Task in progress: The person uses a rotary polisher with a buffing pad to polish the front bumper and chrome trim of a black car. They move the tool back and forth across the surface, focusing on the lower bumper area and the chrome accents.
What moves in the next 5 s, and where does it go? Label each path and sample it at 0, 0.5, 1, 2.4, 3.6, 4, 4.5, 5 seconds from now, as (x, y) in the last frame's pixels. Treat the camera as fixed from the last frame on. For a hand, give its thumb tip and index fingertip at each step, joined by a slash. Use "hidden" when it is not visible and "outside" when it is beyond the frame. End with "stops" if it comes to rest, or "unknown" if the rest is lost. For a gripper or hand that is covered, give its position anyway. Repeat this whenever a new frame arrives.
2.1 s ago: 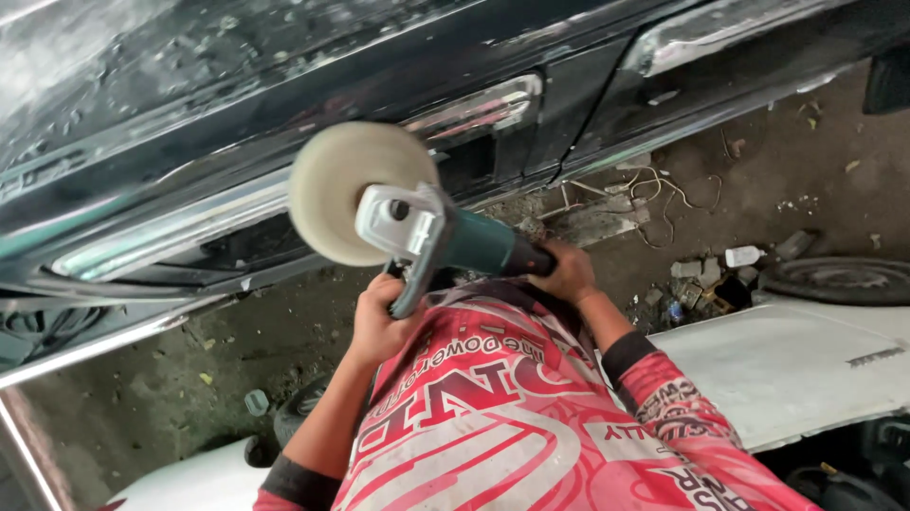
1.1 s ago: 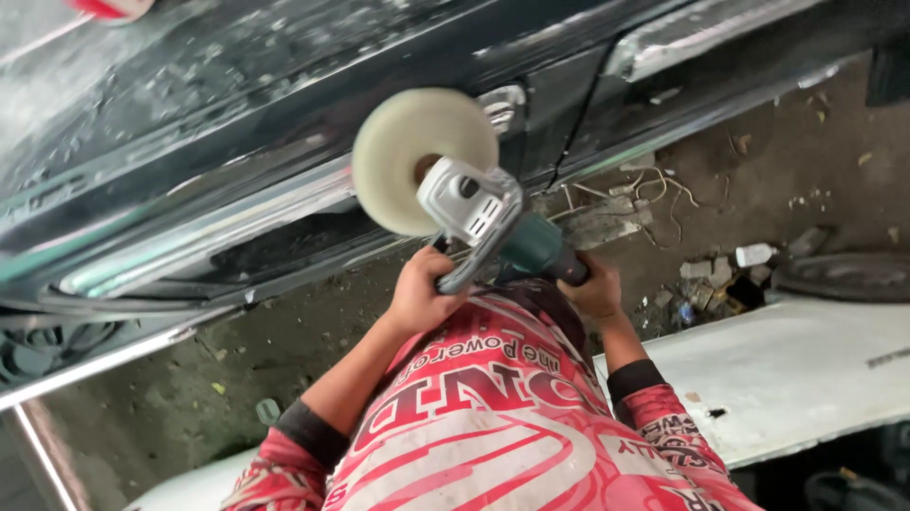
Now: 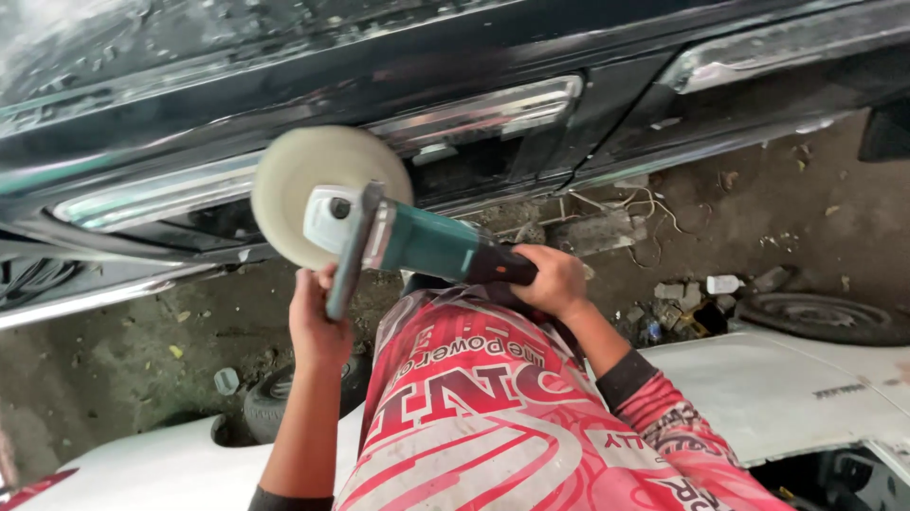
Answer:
teal rotary polisher with buffing pad: (367, 227) (519, 221) (599, 192) (388, 202) (485, 201) (351, 229) (314, 231) (479, 212)
left hand: (290, 274)/(314, 285) (490, 245)/(480, 255) (577, 218)/(585, 230) (373, 248)/(394, 242) (471, 235)/(479, 245) (346, 255)/(360, 257) (318, 257)/(330, 259) (479, 241)/(480, 249)
right hand: (511, 278)/(514, 252) (613, 324)/(630, 301) (653, 325)/(672, 310) (554, 265)/(554, 230) (606, 272)/(624, 242) (493, 248)/(496, 219) (464, 240)/(462, 209) (584, 267)/(594, 237)

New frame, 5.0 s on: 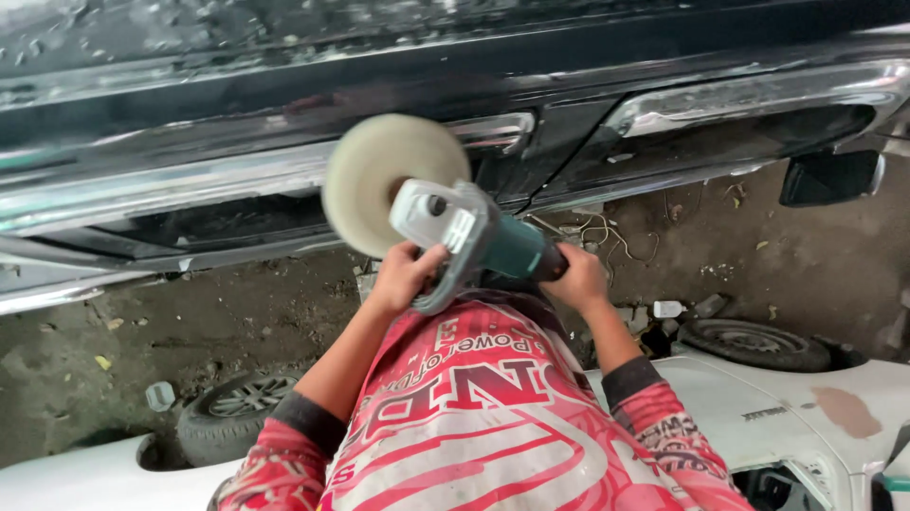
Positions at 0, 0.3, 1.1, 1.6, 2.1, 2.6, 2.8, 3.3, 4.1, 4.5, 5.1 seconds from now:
teal rotary polisher with buffing pad: (441, 220) (497, 210) (433, 201) (245, 230) (335, 205) (531, 181) (578, 179) (484, 178) (186, 234) (272, 214) (406, 161)
left hand: (441, 248)/(441, 256) (504, 243)/(493, 244) (428, 243)/(431, 244) (242, 258)/(262, 266) (325, 235)/(348, 253) (516, 197)/(529, 233) (564, 192)/(566, 234) (469, 203)/(479, 239) (192, 270)/(207, 269) (270, 256)/(282, 257) (370, 227)/(364, 223)
right hand: (539, 279)/(549, 250) (561, 287)/(580, 262) (529, 275)/(550, 256) (410, 256)/(413, 223) (499, 260)/(508, 224) (639, 310)/(660, 273) (669, 320)/(696, 286) (600, 295)/(627, 255) (356, 261)/(352, 220) (413, 268)/(412, 239) (470, 264)/(497, 248)

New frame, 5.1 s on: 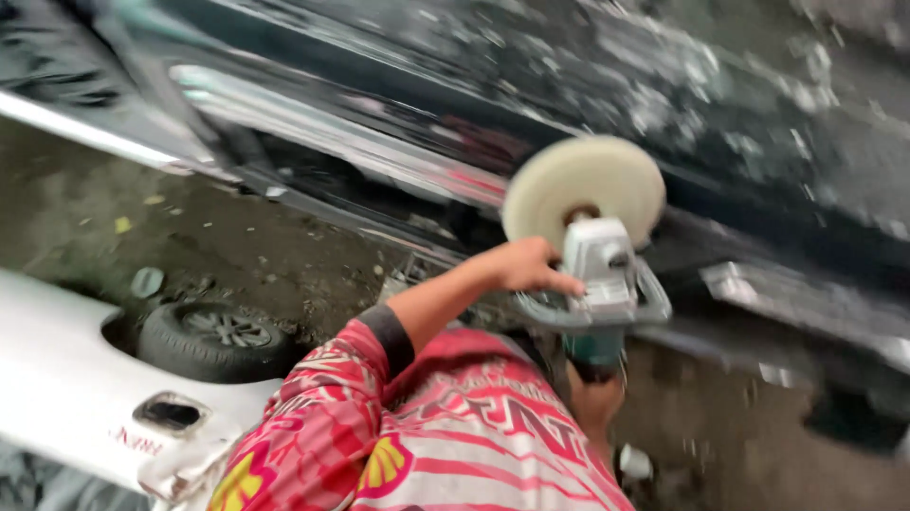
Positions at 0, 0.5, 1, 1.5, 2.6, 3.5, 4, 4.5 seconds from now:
teal rotary polisher with buffing pad: (597, 258) (511, 234) (535, 199) (705, 315) (593, 322) (537, 292) (590, 329) (577, 315)
left hand: (579, 294)/(554, 284) (501, 264)/(498, 264) (529, 223)/(516, 240) (713, 326)/(656, 335) (607, 360)/(588, 351) (530, 324)/(523, 320) (620, 380)/(605, 354) (634, 386)/(611, 354)
right hand: (570, 363)/(599, 365) (554, 349)/(580, 328) (575, 339)/(602, 312) (634, 431)/(656, 446) (605, 420)/(631, 413) (597, 383)/(612, 369) (568, 392)/(580, 383) (518, 345)/(539, 330)

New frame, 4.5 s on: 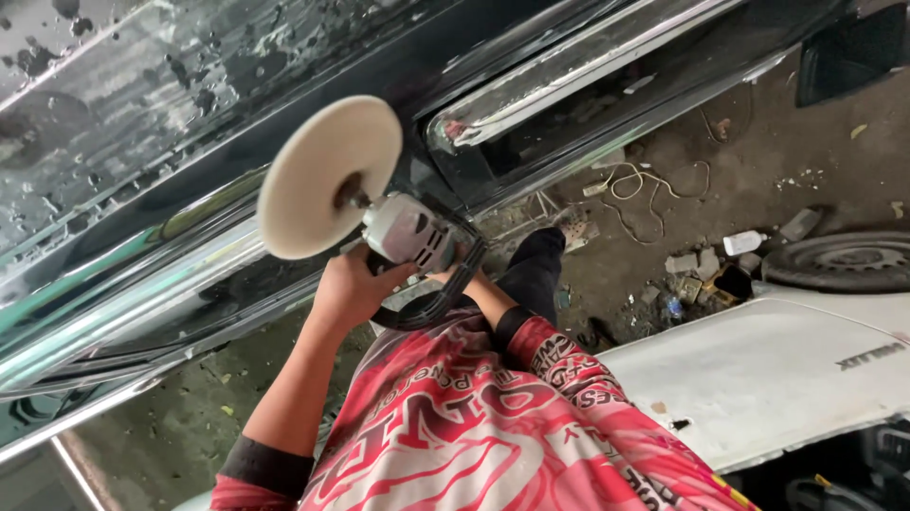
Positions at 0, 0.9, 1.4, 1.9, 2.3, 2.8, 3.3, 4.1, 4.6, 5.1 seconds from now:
teal rotary polisher with buffing pad: (391, 224) (514, 115) (472, 141) (368, 227) (454, 164) (564, 112) (611, 95) (419, 194) (410, 179) (495, 109)
left hand: (412, 271)/(385, 259) (501, 157)/(503, 156) (456, 186)/(456, 189) (353, 278)/(358, 271) (440, 215)/(443, 217) (580, 144)/(579, 145) (627, 124)/(623, 126) (416, 231)/(418, 239) (405, 229)/(422, 223) (457, 167)/(480, 170)
right hand: (422, 271)/(430, 238) (497, 191)/(489, 169) (433, 234)/(443, 208) (387, 278)/(393, 236) (427, 246)/(429, 240) (514, 200)/(502, 199) (546, 208)/(552, 182) (467, 222)/(466, 193) (530, 214)/(529, 187) (599, 208)/(624, 186)

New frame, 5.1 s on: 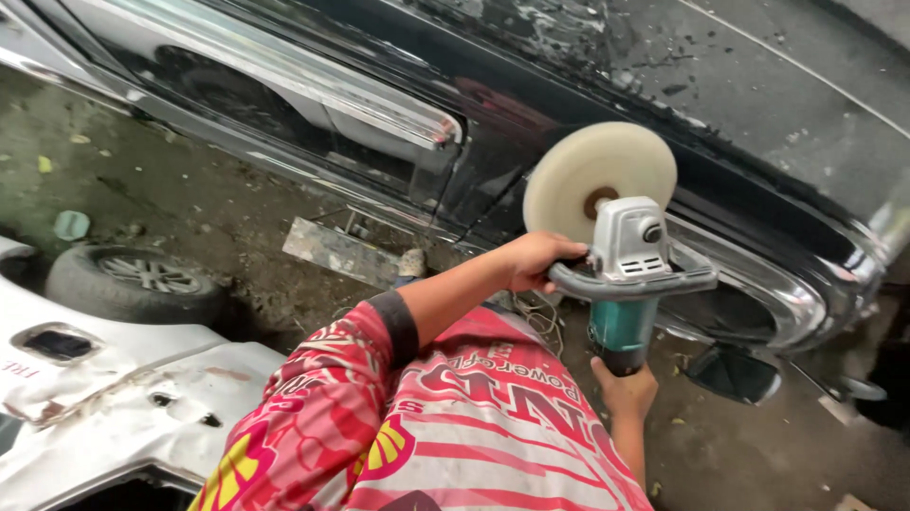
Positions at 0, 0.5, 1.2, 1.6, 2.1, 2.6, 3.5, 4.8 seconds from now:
teal rotary polisher with buffing pad: (626, 241) (527, 201) (454, 195) (577, 271) (517, 249) (441, 206) (596, 279) (539, 244)
left hand: (583, 244)/(590, 261) (485, 221)/(496, 231) (419, 224)/(436, 223) (539, 272)/(545, 291) (488, 260)/(498, 273) (412, 223)/(425, 244) (560, 284)/(569, 302) (500, 256)/(512, 277)
right hand: (596, 358)/(617, 361) (557, 332)/(579, 325) (529, 308)/(547, 284) (596, 383)/(618, 378) (579, 351)/(600, 340) (541, 300)/(559, 272) (632, 412)/(652, 402) (610, 354)/(622, 331)

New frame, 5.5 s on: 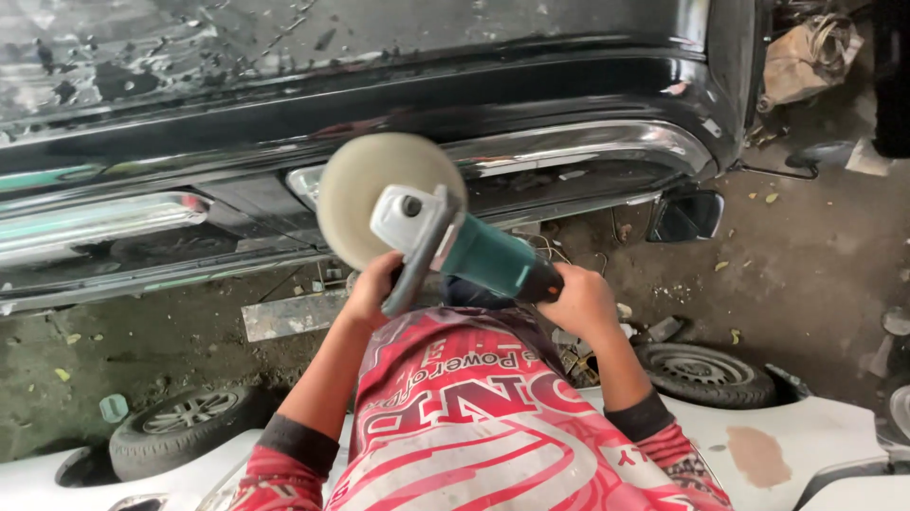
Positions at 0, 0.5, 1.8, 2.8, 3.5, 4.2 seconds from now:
teal rotary polisher with buffing pad: (422, 227) (563, 206) (426, 190) (555, 166) (522, 104) (336, 141)
left hand: (397, 253)/(418, 263) (533, 221)/(550, 237) (406, 216)/(421, 233) (531, 161)/(532, 188) (522, 175)/(503, 156) (305, 181)/(288, 197)
right hand: (537, 300)/(543, 271) (616, 324)/(634, 308) (507, 279)/(519, 257) (564, 289)/(580, 283) (547, 253)/(567, 250) (473, 277)/(481, 230)

